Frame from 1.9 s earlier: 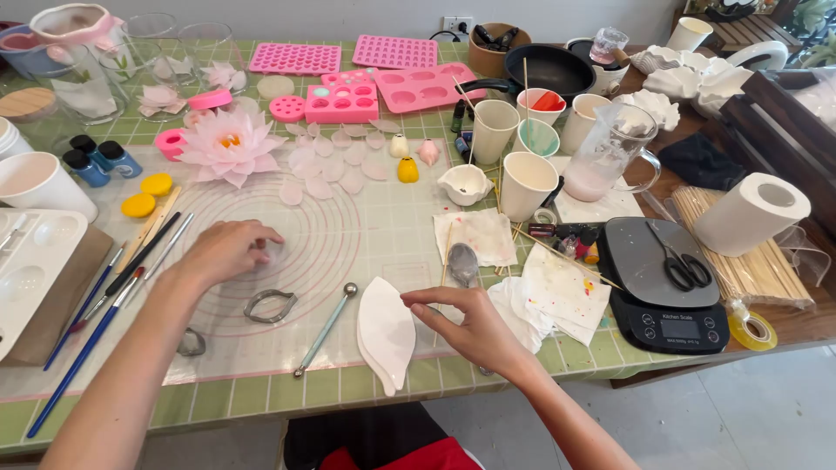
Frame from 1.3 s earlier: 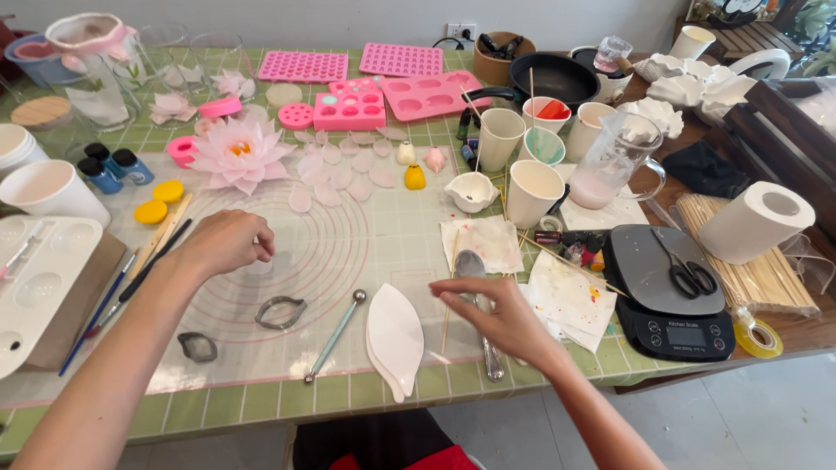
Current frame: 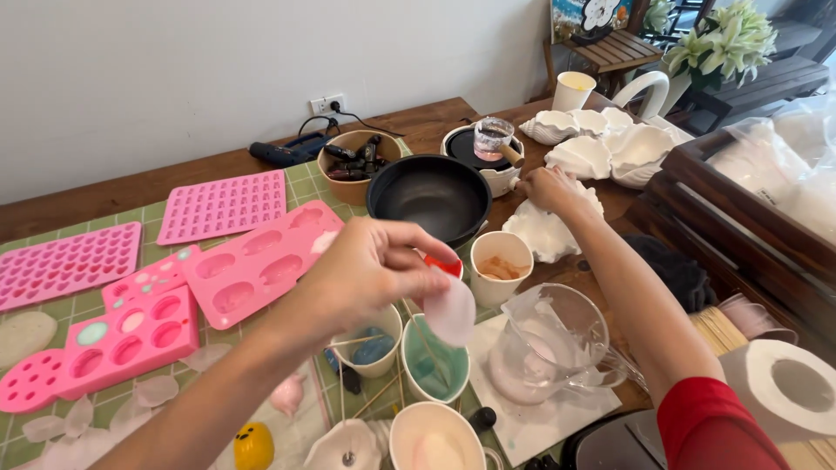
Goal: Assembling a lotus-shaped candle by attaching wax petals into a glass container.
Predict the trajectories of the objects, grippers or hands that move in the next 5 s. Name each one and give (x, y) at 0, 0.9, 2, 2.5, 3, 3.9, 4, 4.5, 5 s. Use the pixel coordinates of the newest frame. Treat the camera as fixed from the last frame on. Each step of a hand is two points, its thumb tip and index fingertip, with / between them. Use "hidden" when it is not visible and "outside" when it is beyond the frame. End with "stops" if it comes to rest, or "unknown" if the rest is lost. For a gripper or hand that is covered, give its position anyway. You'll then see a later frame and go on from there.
translucent pink wax petal: (449, 308) (436, 341) outside outside outside outside outside outside outside
small glass cup with wooden handle: (492, 138) (492, 138) (445, 178) outside outside outside stops
left hand: (444, 282)/(453, 269) (431, 321)/(442, 303) outside outside outside outside outside outside outside
right hand: (518, 190)/(526, 189) (542, 127)/(549, 143) (488, 203)/(503, 203) outside outside outside outside outside outside

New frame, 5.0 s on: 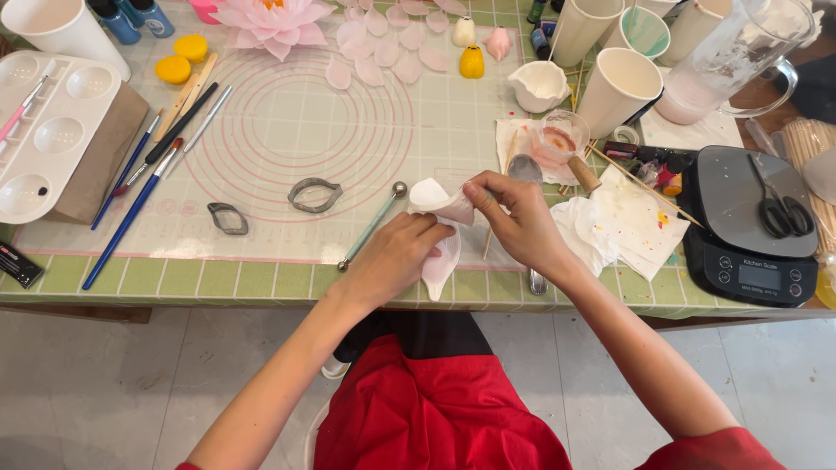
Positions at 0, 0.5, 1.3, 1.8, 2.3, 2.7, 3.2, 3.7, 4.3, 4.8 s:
left hand: (427, 255)/(448, 231) (428, 273)/(427, 253) (406, 262)/(407, 250) (406, 271)/(411, 257) (413, 285)/(424, 265) (425, 303)/(428, 274) (434, 298)/(430, 277) (433, 296)/(432, 285) (429, 288)/(434, 274) (429, 269)/(429, 262)
right hand: (466, 191)/(466, 199) (464, 201)/(465, 206) (461, 250)/(453, 238) (448, 277)/(444, 259) (445, 294)/(442, 269) (450, 306)/(438, 269) (441, 306)/(440, 246) (446, 300)/(439, 256) (452, 293)/(443, 263) (451, 274)/(442, 255)

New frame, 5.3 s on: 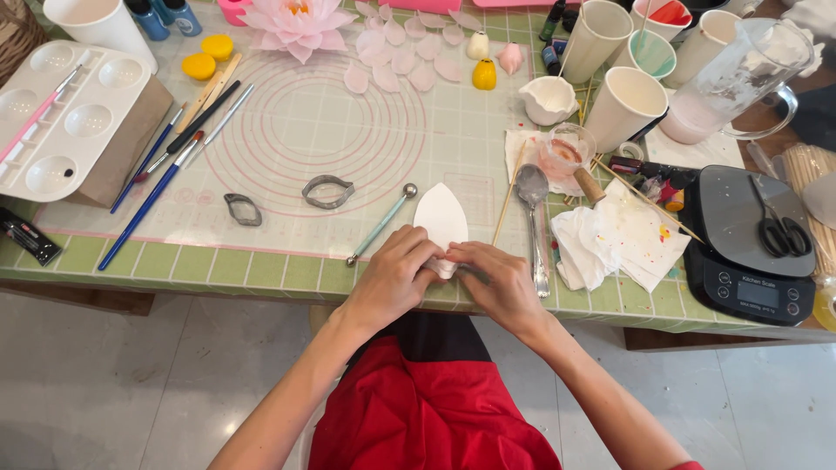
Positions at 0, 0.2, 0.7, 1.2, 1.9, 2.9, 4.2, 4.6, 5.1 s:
left hand: (440, 277)/(437, 259) (439, 273)/(433, 253) (424, 256)/(428, 255) (434, 265)/(437, 247) (442, 273)/(443, 233) (435, 262)/(436, 239) (431, 248)/(440, 240) (428, 252)/(438, 243) (431, 285)/(441, 254)
right hand: (463, 272)/(454, 251) (463, 269)/(455, 250) (459, 280)/(459, 245) (474, 269)/(463, 251) (469, 260)/(452, 241) (457, 255)/(450, 239) (452, 246)/(448, 237) (456, 242)/(455, 231) (462, 289)/(453, 267)

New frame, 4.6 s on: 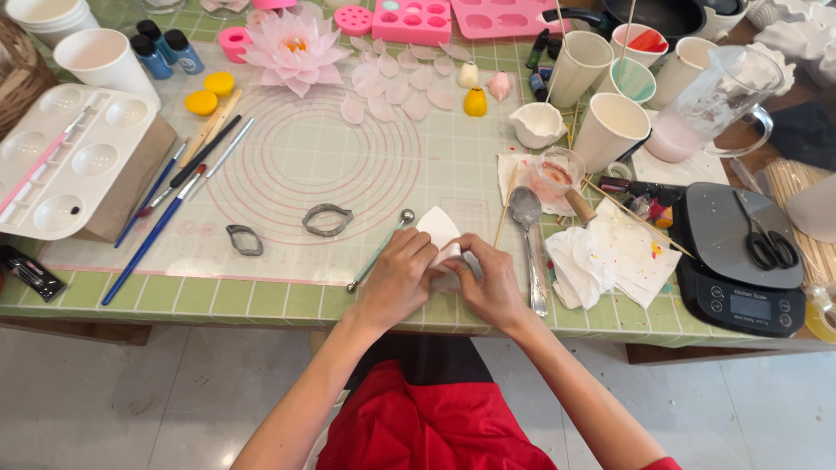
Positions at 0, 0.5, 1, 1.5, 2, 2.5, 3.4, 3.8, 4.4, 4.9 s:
translucent pink wax petal: hidden hidden hidden (434, 269) (439, 262) (497, 289) (479, 286) (485, 278) stops
white leaf-shaped silicone veiner mold: (439, 239) (440, 248) (443, 259) (436, 252) (436, 249) (439, 262) stops
teal ball-tipped modeling tool: (380, 251) (380, 251) (380, 251) (380, 251) (380, 251) (380, 251) (380, 251) (379, 247) (439, 282) (439, 297)
left hand: (425, 269)/(434, 260) (429, 301)/(438, 271) (449, 307)/(439, 296) (427, 216)/(426, 232) (431, 208)/(427, 224) (470, 294)/(488, 259) (407, 235)/(403, 231) (371, 257)/(364, 257) (420, 287)/(424, 283) (419, 301)/(425, 295)
right hand: (452, 259)/(451, 248) (460, 304)/(450, 283) (502, 283)/(492, 270) (461, 255)/(438, 275) (452, 273)/(439, 266) (517, 307)/(492, 280) (526, 232)/(449, 218) (539, 225)/(457, 211) stops

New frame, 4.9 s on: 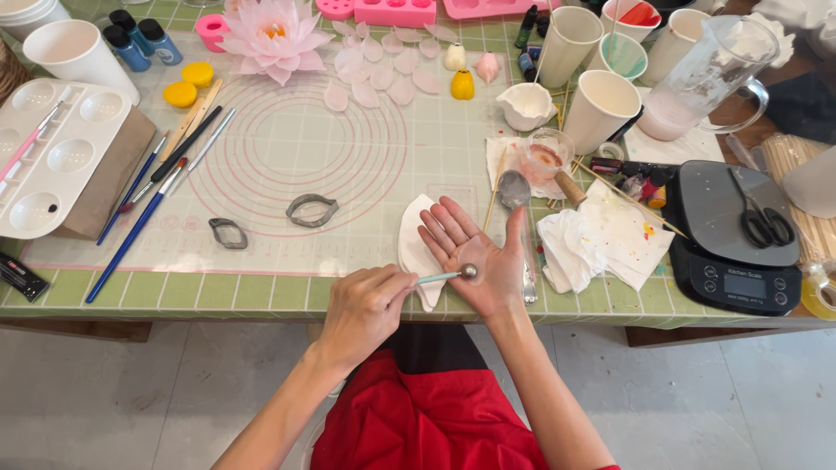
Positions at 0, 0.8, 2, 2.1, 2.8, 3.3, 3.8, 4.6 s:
translucent pink wax petal: (473, 262) (532, 231) (520, 227) (523, 221) (517, 236) (520, 231) (509, 235) (514, 240)
teal ball-tipped modeling tool: (418, 281) (561, 226) (509, 213) (516, 225) (500, 217) (487, 220) (478, 208) (469, 238)
left hand: (406, 287)/(412, 281) (463, 234)/(454, 230) (476, 236)/(469, 239) (478, 252)/(470, 253) (469, 247)/(457, 246) (459, 232)/(450, 255) (448, 233)/(435, 234) (448, 270)/(443, 262)
right hand: (528, 207)/(443, 200) (594, 173)/(499, 154) (593, 177)/(474, 166) (597, 173)/(481, 159) (594, 180)/(494, 158) (587, 192)/(498, 168) (578, 182)/(496, 161) (576, 179)/(494, 162)

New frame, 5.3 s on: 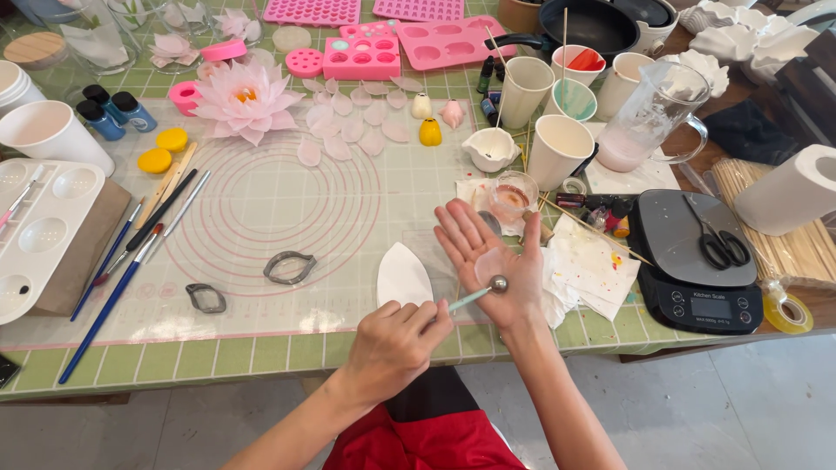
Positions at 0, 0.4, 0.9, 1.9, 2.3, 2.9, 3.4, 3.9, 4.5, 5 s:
translucent pink wax petal: (491, 272) (489, 275) (494, 274) (484, 282) (445, 260) (430, 276) (429, 272) (429, 270) (427, 273) (413, 261)
teal ball-tipped modeling tool: (451, 307) (448, 303) (454, 305) (405, 229) stops
left hand: (431, 322)/(442, 312) (430, 328)/(442, 311) (433, 328)/(443, 315) (485, 270)/(473, 264) (444, 240)/(430, 242) (413, 267)/(421, 253) (407, 264)/(415, 250) (406, 256)/(416, 238) (406, 253)/(412, 248) (399, 234)/(403, 234)
right hand: (543, 211)/(457, 201) (544, 213)/(444, 212) (549, 211)/(451, 205) (534, 212)/(459, 202) (455, 245)/(430, 232) (427, 269)/(408, 278) (422, 264)/(406, 276) (423, 264)/(405, 267) (418, 268)/(402, 270) (418, 268)/(405, 265)

